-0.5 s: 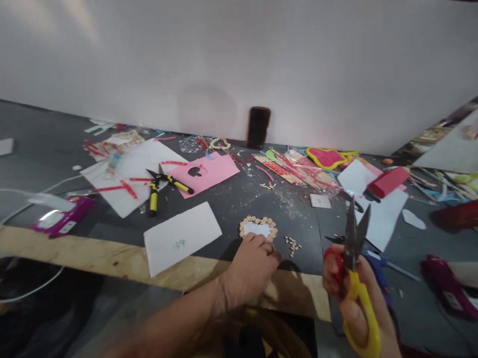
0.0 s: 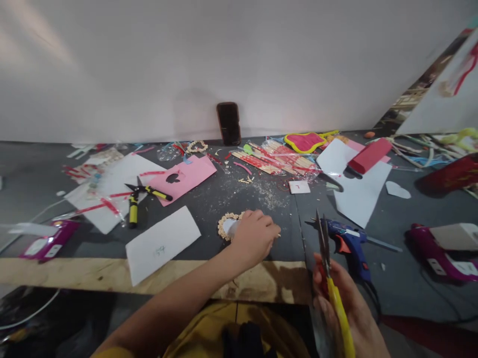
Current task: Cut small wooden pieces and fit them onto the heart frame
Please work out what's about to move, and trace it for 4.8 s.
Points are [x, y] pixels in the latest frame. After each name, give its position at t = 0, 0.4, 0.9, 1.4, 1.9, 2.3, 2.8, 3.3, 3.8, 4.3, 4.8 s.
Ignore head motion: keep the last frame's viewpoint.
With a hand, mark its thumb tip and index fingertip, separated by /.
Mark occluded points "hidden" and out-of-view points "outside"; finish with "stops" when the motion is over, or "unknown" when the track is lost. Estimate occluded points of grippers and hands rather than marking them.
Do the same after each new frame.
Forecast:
scissors with yellow and red handles: [330, 282] [335, 283] [313, 271] [284, 264] [280, 265] [288, 268] [321, 268] [310, 267] stops
left hand: [275, 236]/[275, 236] [279, 231]/[280, 234] [273, 227]/[272, 226] [258, 233]/[258, 214] [255, 232]/[238, 196] [260, 234]/[242, 198] [260, 240]/[273, 223] [262, 225]/[264, 228] [265, 225]/[265, 228] [266, 222]/[271, 223] [267, 226]/[270, 229]
right hand: [315, 295]/[319, 259] [320, 297]/[323, 261] [299, 288]/[307, 253] [281, 282]/[285, 247] [286, 277]/[281, 245] [291, 275]/[288, 247] [306, 276]/[320, 245] [301, 279]/[311, 248] [298, 276]/[308, 247] [301, 276]/[309, 248] [303, 276]/[311, 249]

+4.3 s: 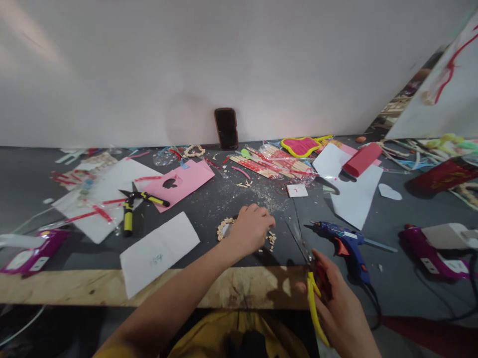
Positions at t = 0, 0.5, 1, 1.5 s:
scissors with yellow and red handles: [311, 271] [311, 271] [311, 272] [294, 271]
left hand: [266, 226]/[271, 227] [267, 230]/[270, 233] [272, 233]/[274, 238] [267, 232]/[271, 239]
right hand: [302, 280]/[309, 252] [304, 279]/[311, 252] [303, 282]/[310, 253] [283, 283]/[289, 249]

